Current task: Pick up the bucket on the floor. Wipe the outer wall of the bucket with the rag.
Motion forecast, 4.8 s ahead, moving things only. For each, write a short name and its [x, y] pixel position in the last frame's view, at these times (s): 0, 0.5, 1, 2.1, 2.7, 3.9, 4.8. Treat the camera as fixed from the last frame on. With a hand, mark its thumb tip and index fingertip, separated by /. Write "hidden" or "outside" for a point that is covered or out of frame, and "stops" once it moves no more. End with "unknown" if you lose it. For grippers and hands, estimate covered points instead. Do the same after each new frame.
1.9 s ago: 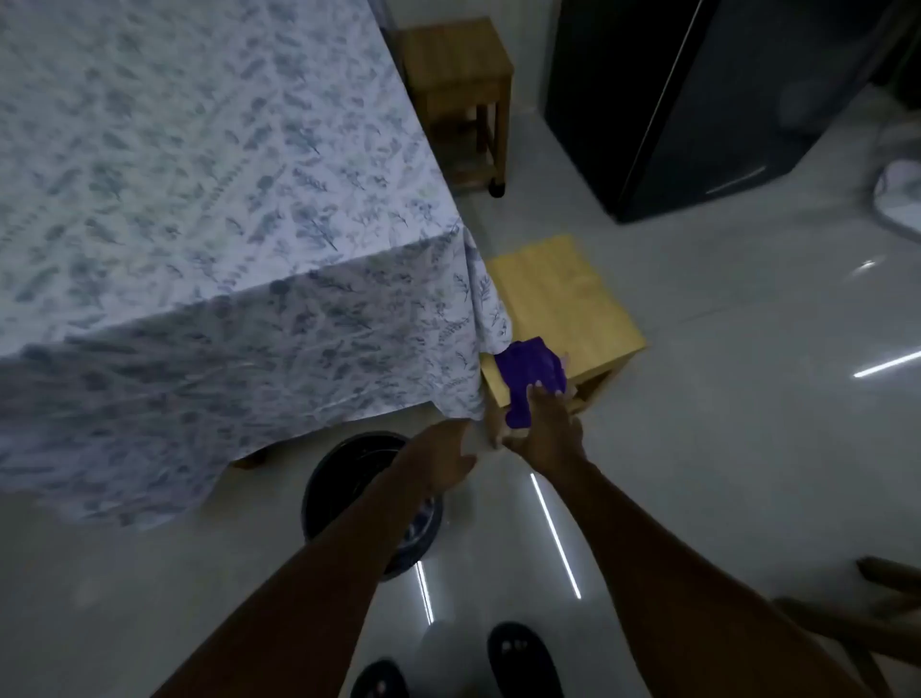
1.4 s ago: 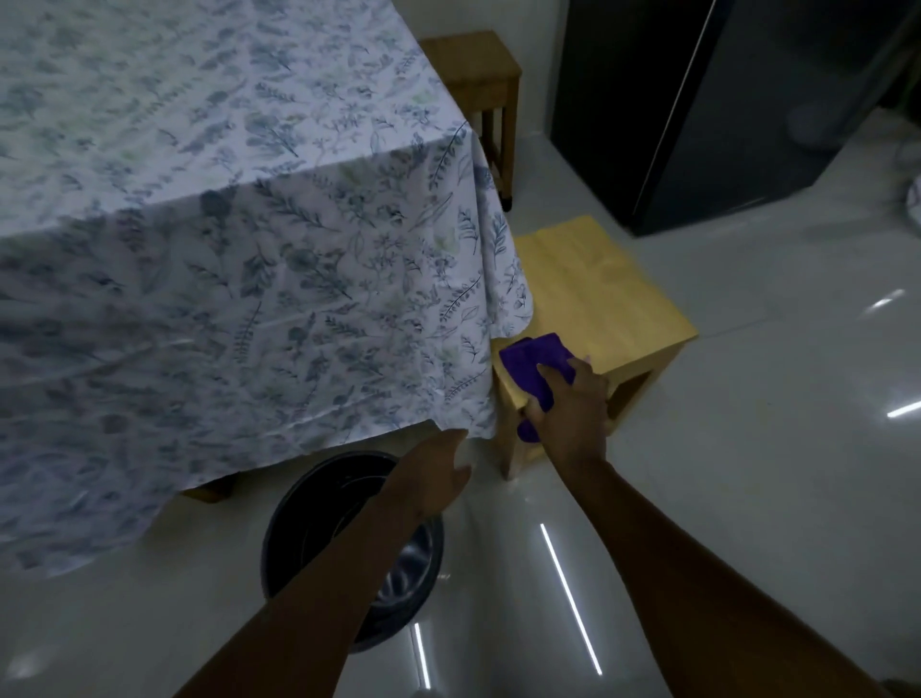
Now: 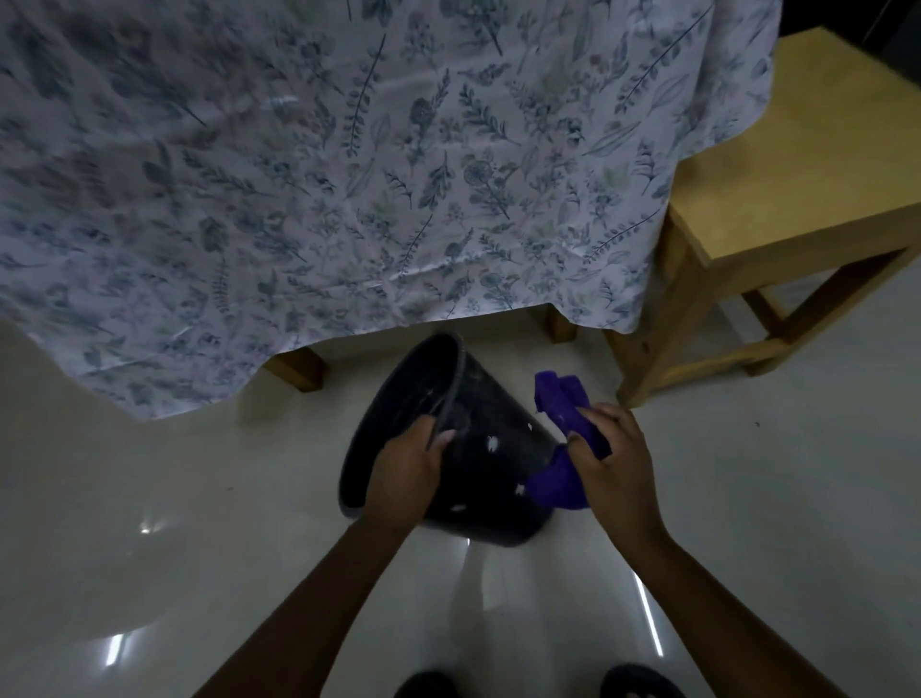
purple rag: [564, 440] [514, 464] [516, 467] [515, 499] [517, 465] [512, 496] [504, 466]
black plastic bucket: [450, 449] [488, 499] [498, 501] [494, 506] [494, 495] [485, 514] [483, 508]
left hand: [445, 427]/[440, 438] [431, 446]/[433, 470] [443, 450]/[434, 462] [437, 444]/[428, 464] [455, 424]/[451, 425] [440, 430]/[432, 443] [435, 442]/[429, 449]
right hand: [569, 437]/[575, 409] [515, 487]/[520, 442] [499, 459]/[497, 424] [474, 516]/[471, 473] [504, 442]/[497, 413] [492, 489]/[488, 454] [499, 452]/[496, 423]

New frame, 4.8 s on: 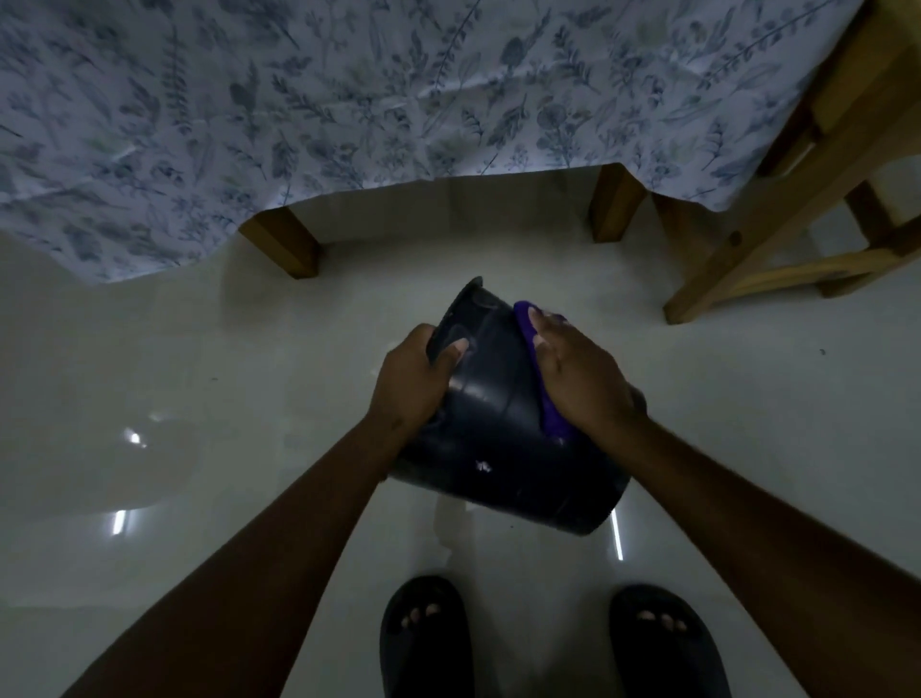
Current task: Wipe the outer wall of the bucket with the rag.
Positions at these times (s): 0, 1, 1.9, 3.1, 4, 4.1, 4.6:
purple rag: [547, 368] [559, 390] [555, 389] [562, 391] [581, 392] [574, 357] [554, 347]
black plastic bucket: [509, 417] [504, 425] [517, 405] [512, 410] [533, 401] [529, 399] [521, 404]
left hand: [464, 333]/[453, 342] [457, 318]/[446, 338] [476, 305]/[471, 313] [464, 296]/[460, 313] [485, 317]/[467, 335] [486, 312]/[466, 330] [487, 303]/[466, 320]
right hand: [540, 353]/[536, 320] [524, 409]/[514, 368] [518, 383]/[513, 338] [533, 376]/[533, 335] [546, 390]/[543, 346] [560, 337]/[559, 305] [552, 314]/[553, 292]

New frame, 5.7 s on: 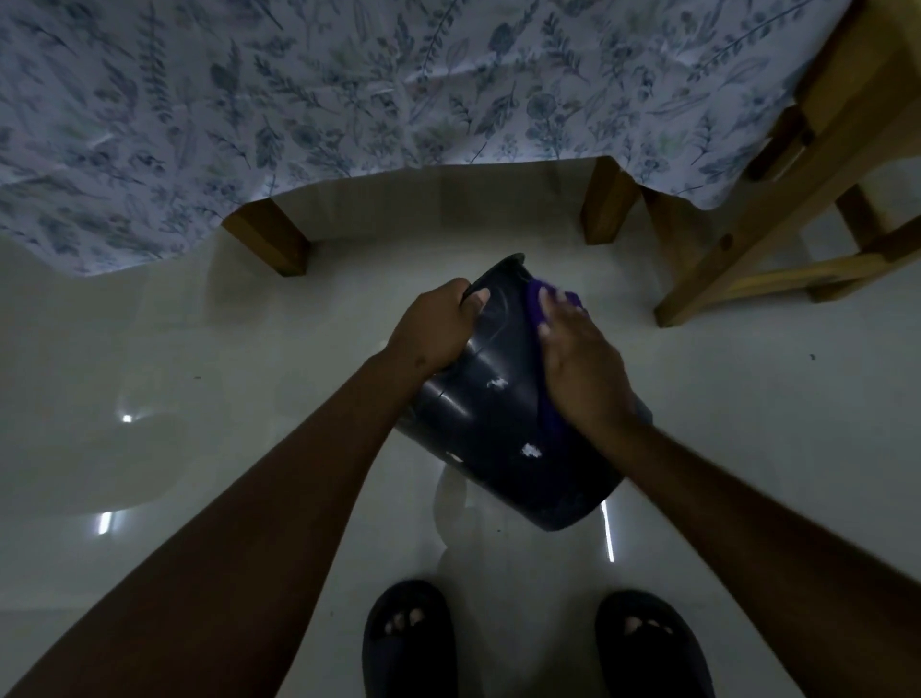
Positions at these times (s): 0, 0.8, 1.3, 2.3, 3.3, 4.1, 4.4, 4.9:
purple rag: [554, 354] [556, 394] [567, 373] [564, 357] [562, 349] [546, 342] [551, 407] [551, 406]
left hand: [482, 287]/[471, 313] [482, 280]/[470, 308] [464, 308]/[456, 328] [472, 285]/[464, 306] [457, 291]/[456, 325] [471, 288]/[466, 322] [484, 290]/[471, 323] [481, 292]/[469, 325]
right hand: [543, 328]/[542, 293] [505, 417]/[499, 366] [525, 374]/[529, 327] [517, 361]/[526, 317] [528, 349]/[531, 303] [538, 322]/[540, 287] [503, 424]/[513, 366] [517, 395]/[519, 345]

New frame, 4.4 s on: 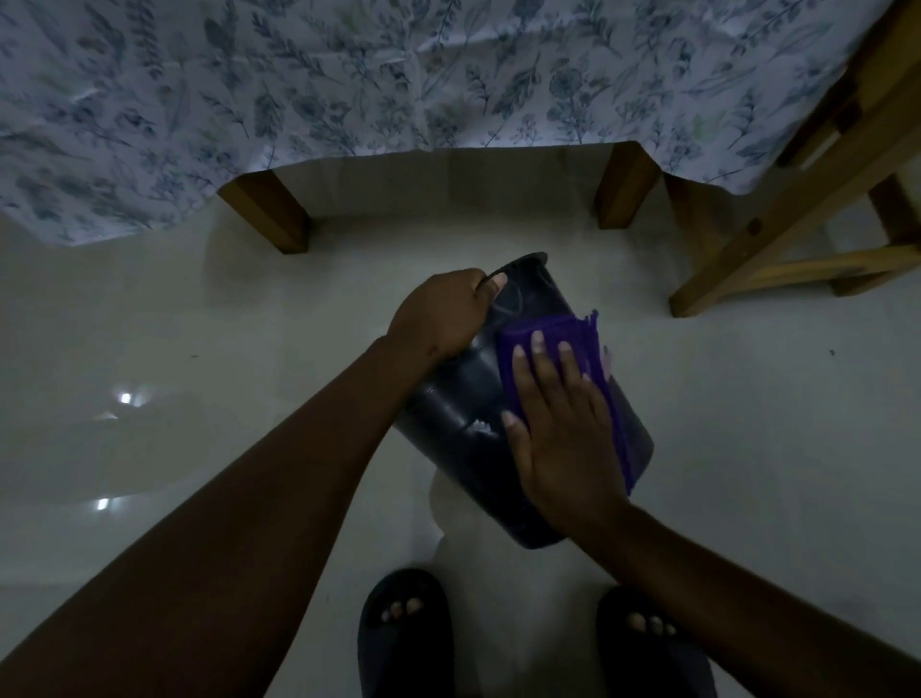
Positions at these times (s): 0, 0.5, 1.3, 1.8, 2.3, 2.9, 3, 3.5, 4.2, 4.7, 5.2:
purple rag: [564, 396] [563, 395] [574, 376] [575, 379] [600, 370] [577, 404] [579, 389] [562, 407] [581, 350] [595, 335] [655, 311]
black plastic bucket: [521, 400] [519, 404] [517, 405] [520, 405] [529, 390] [538, 376] [535, 380] [543, 372] [530, 387] [531, 388] [462, 296]
left hand: [496, 269]/[481, 305] [493, 272]/[478, 307] [488, 271]/[473, 306] [495, 268]/[479, 303] [488, 291]/[472, 314] [506, 273]/[489, 297] [509, 273]/[494, 295] [516, 259]/[499, 282] [498, 284]/[479, 312] [488, 307]/[463, 343] [523, 365]/[514, 354]
right hand: [512, 412]/[525, 351] [528, 382]/[531, 329] [535, 371]/[535, 321] [535, 375]/[537, 322] [558, 377]/[559, 327] [529, 415]/[542, 359] [531, 395]/[545, 338] [520, 424]/[525, 360] [544, 345]/[551, 294] [612, 306]/[615, 273] [691, 259]/[699, 217]

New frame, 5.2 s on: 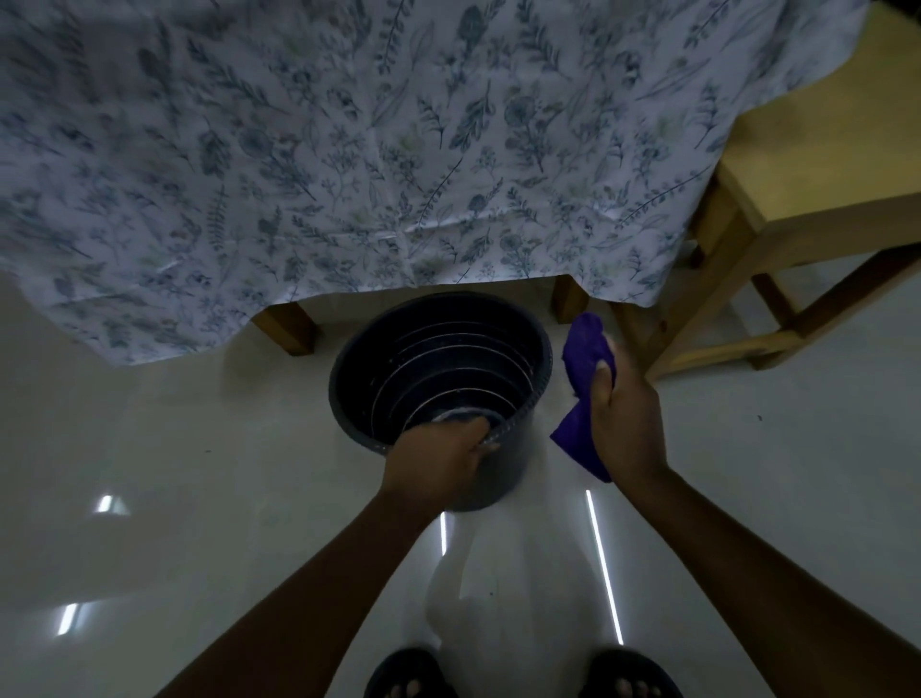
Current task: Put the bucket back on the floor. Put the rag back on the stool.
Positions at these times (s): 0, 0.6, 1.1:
purple rag: [584, 397] [709, 321] [914, 121]
black plastic bucket: [442, 396] [478, 419] [515, 376]
left hand: [492, 443]/[485, 435] [585, 479]/[553, 446] [706, 267]/[679, 251]
right hand: [602, 360]/[606, 330] [742, 288]/[759, 239] [877, 131]/outside

